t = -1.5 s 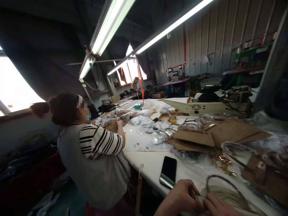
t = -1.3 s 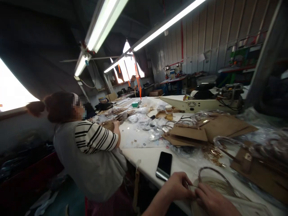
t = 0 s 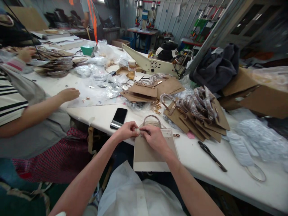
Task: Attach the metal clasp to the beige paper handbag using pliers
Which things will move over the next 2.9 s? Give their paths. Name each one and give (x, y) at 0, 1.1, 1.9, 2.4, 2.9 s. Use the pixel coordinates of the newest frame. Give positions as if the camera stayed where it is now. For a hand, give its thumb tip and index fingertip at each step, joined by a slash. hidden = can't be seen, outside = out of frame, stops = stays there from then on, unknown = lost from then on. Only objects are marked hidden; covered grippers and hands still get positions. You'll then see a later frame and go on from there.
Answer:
beige handbag panel with handle: (155, 150) (155, 150) (155, 150) (153, 137) (149, 143)

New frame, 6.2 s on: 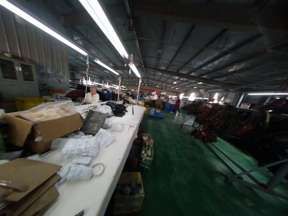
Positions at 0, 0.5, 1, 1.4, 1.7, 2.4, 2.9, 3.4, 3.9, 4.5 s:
dark metal pliers: (80, 213) (80, 213) (80, 213) (80, 213) (80, 213) (80, 213) (80, 213) (80, 213) (80, 213) (76, 197)

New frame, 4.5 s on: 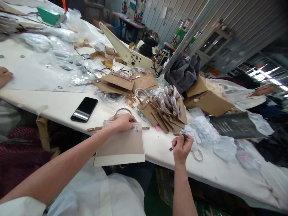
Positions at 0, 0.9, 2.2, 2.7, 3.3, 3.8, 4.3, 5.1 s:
dark metal pliers: (179, 142) (145, 124) (146, 126) (143, 121) (147, 127) (144, 120) (143, 118) (145, 126)
right hand: (180, 136)/(181, 135) (143, 112)/(143, 122) (147, 110)/(148, 124) (138, 101)/(143, 113) (144, 112)/(144, 126) (141, 98)/(145, 112) (141, 96)/(144, 110) (143, 111)/(143, 124)

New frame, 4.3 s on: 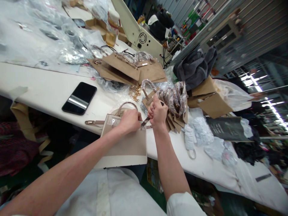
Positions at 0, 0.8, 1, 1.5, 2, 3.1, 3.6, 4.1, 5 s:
beige handbag panel with handle: (123, 142) (124, 142) (123, 142) (125, 144) (122, 141) (126, 127) (118, 116) (120, 136) (120, 142)
dark metal pliers: (151, 115) (153, 125) (154, 126) (156, 126) (139, 125) (121, 118) stops
left hand: (137, 123)/(140, 122) (137, 123)/(140, 123) (137, 122)/(140, 122) (116, 109)/(119, 109) (108, 121)/(110, 115) (108, 122)/(109, 122) (109, 122)/(107, 117) (109, 123)/(108, 125) (111, 119)/(109, 123)
right hand: (156, 91)/(156, 108) (159, 110)/(155, 125) (159, 113)/(155, 128) (162, 113)/(155, 124) (143, 107)/(137, 125) (121, 105)/(118, 120) unknown

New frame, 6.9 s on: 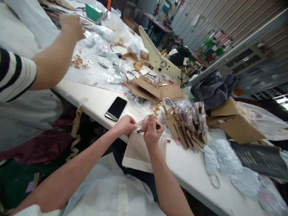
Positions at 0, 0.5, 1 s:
dark metal pliers: (149, 128) (148, 122) (148, 128)
right hand: (152, 115)/(149, 128) (157, 100)/(155, 115) (151, 115)/(147, 129)

